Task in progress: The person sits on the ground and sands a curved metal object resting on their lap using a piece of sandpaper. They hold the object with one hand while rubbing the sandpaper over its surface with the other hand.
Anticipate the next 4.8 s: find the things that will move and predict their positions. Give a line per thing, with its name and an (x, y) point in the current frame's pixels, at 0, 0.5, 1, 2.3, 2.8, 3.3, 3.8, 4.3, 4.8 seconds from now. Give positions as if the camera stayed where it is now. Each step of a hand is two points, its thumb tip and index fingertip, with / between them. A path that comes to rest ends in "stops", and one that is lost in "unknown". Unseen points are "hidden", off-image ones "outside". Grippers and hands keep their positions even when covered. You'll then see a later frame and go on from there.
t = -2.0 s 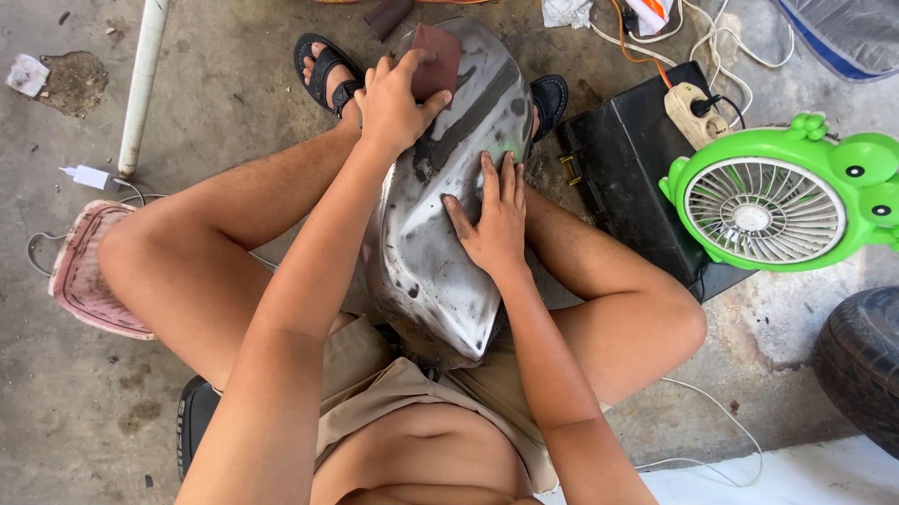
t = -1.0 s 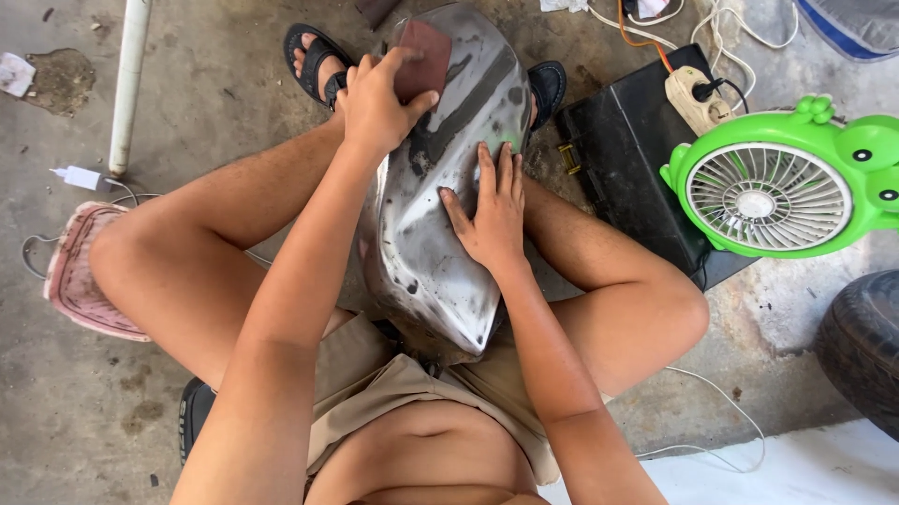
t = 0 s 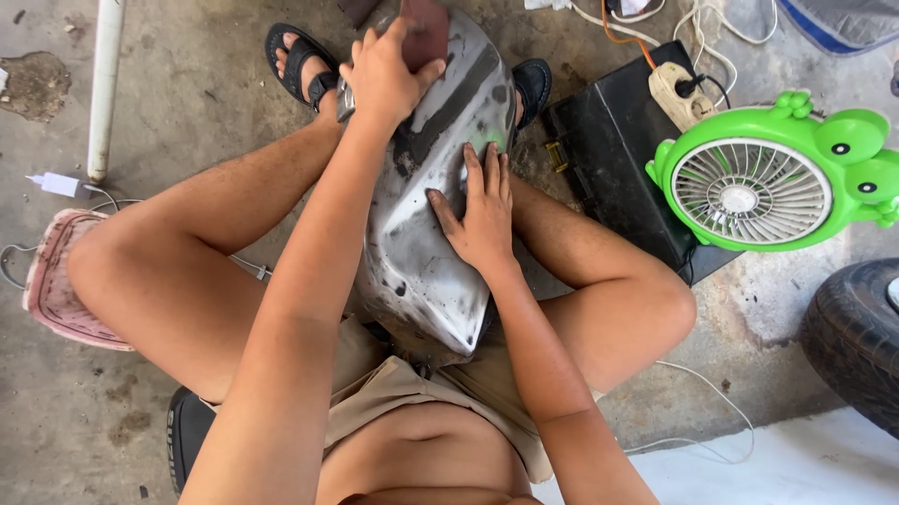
reddish-brown sandpaper piece: (424, 34) (386, 77) (380, 101) (379, 117) (387, 57) (383, 56) (389, 72) (383, 77) (365, 131)
left hand: (436, 68)/(419, 29) (401, 115)/(380, 75) (396, 133)/(376, 96) (392, 149)/(373, 112) (401, 96)/(383, 57) (397, 92)/(382, 59) (399, 114)/(387, 74) (396, 119)/(381, 79) (380, 165)/(365, 133)

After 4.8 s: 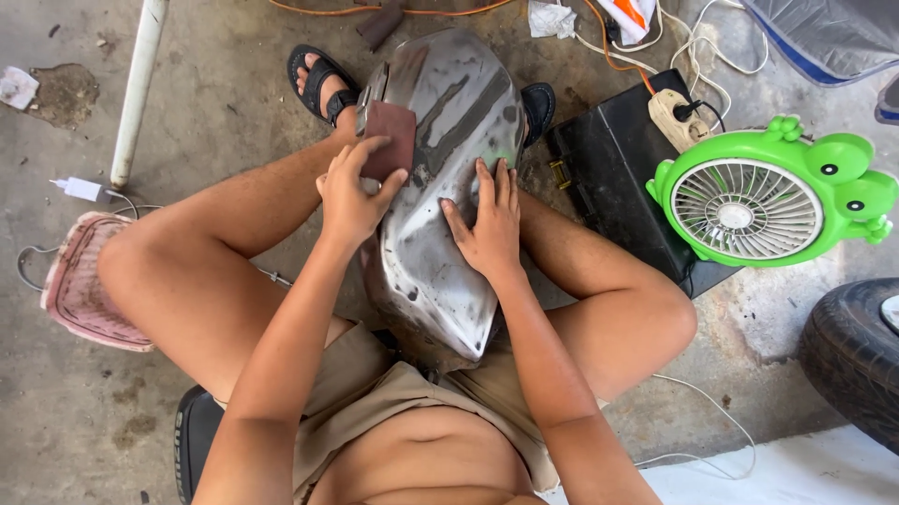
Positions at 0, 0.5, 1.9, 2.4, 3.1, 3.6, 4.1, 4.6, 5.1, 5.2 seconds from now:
reddish-brown sandpaper piece: (388, 140) (422, 172) (424, 224) (426, 225) (426, 222) (442, 222) (456, 210) (447, 207) (450, 187) (452, 186)
left hand: (401, 173)/(388, 143) (409, 201)/(401, 175) (419, 208)/(413, 212) (424, 214)/(414, 217) (424, 208)/(414, 213) (431, 210)/(425, 213) (422, 220)/(432, 220) (421, 198)/(430, 216) (426, 205)/(435, 198) (419, 199)/(432, 195)
right hand: (443, 202)/(479, 159) (461, 195)/(448, 182) (471, 183)/(455, 218) (444, 197)/(439, 204) (452, 196)/(460, 181) (476, 191)/(495, 192) (496, 190)/(502, 184) (489, 187)/(490, 179) (466, 204)/(470, 198) (461, 207)/(470, 201)

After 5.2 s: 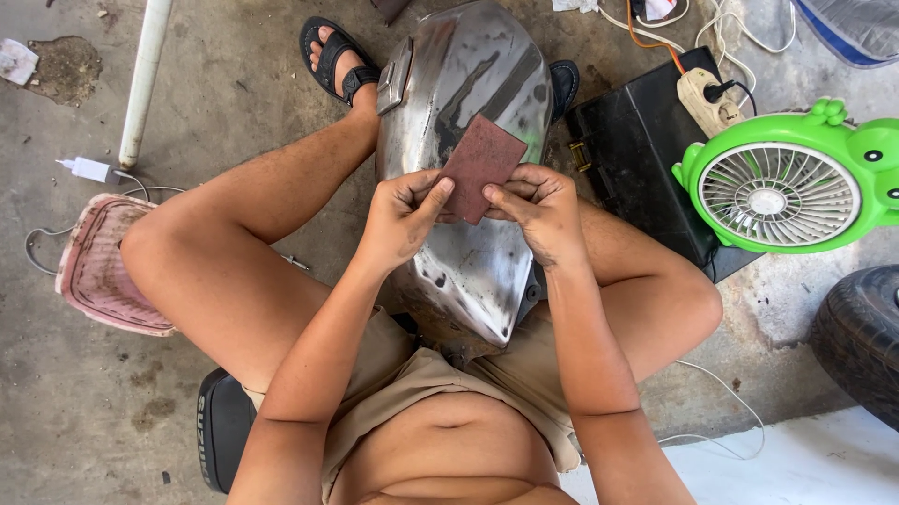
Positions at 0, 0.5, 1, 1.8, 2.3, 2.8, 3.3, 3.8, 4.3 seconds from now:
reddish-brown sandpaper piece: (480, 167) (482, 168) (470, 186) (471, 216) (499, 228) (485, 215) (480, 123) (484, 82) (446, 123)
left hand: (449, 181)/(461, 177) (444, 172)/(458, 173) (445, 178)/(453, 178) (453, 192)/(456, 194) (492, 244)/(494, 230) (411, 172)/(408, 157) (405, 150)/(415, 144) (397, 142)/(389, 120) (402, 143)/(389, 118)
right hand: (488, 189)/(496, 182) (486, 194)/(497, 185) (504, 173)/(491, 190) (486, 181)/(477, 191) (490, 250)/(494, 237) (496, 221)/(471, 222) (506, 145)/(465, 120) (493, 85)/(473, 74) (466, 143)/(436, 119)

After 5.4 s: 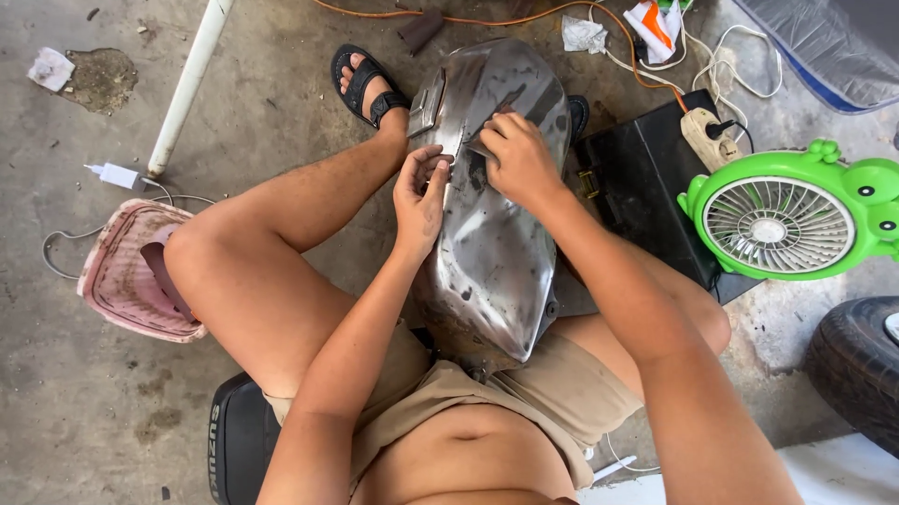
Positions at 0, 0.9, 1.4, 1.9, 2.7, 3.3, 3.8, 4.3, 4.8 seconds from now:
reddish-brown sandpaper piece: (486, 137) (510, 107) (478, 145) (508, 109) (509, 110) (493, 140) (515, 108) (497, 131) (505, 122)
right hand: (496, 147)/(484, 144) (517, 107)/(511, 114) (486, 144)/(477, 153) (510, 112)/(505, 118) (512, 122)/(499, 117) (508, 161)/(487, 130) (532, 129)/(513, 100) (507, 153)/(490, 118) (513, 141)/(506, 106)

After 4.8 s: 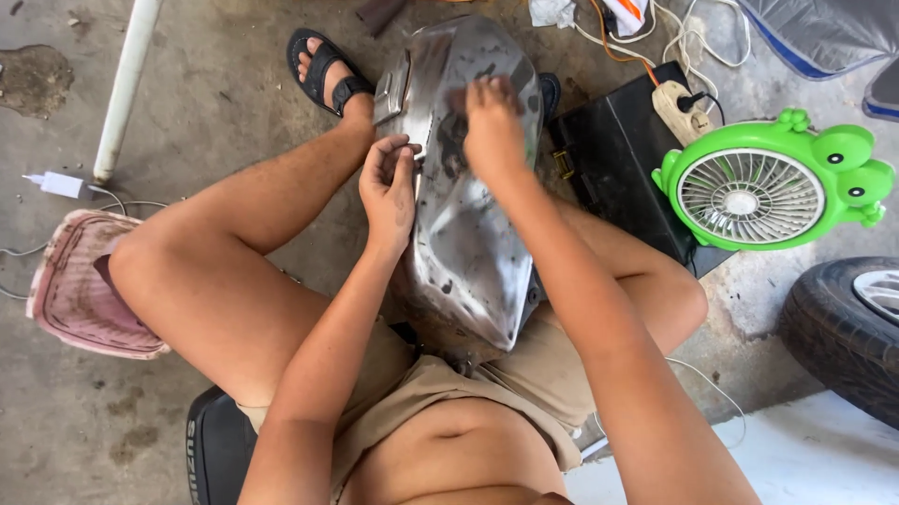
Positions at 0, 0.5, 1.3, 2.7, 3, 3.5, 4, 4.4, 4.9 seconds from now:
reddish-brown sandpaper piece: (475, 98) (478, 86) (490, 86) (485, 100) (494, 79) (474, 108) (474, 106) (474, 102) (475, 90)
right hand: (484, 118)/(475, 81) (487, 101)/(483, 70) (496, 109)/(489, 69) (479, 126)/(474, 86) (510, 107)/(486, 68) (488, 140)/(455, 106) (479, 134)/(459, 115) (468, 128)/(451, 113) (480, 115)/(457, 102)

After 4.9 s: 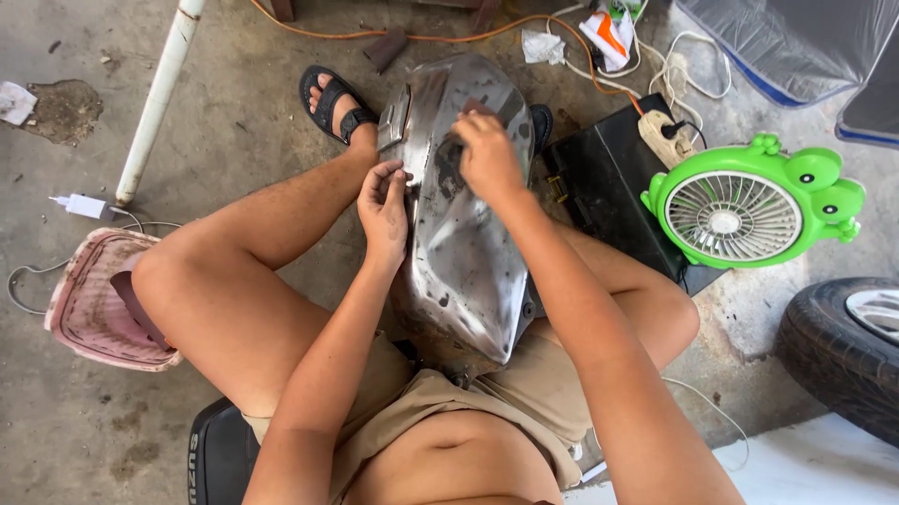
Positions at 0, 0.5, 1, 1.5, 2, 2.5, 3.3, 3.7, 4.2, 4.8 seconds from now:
reddish-brown sandpaper piece: (471, 121) (466, 114) (461, 113) (464, 119) (460, 136) (463, 155) (459, 156) (457, 157) (478, 135) (473, 141)
right hand: (476, 143)/(454, 132) (467, 127)/(454, 123) (457, 124)/(449, 121) (455, 139)/(446, 139) (455, 156)/(435, 155) (452, 179)/(439, 159) (453, 185)/(439, 160) (452, 184)/(436, 158) (468, 167)/(455, 137) (471, 172)/(456, 137)

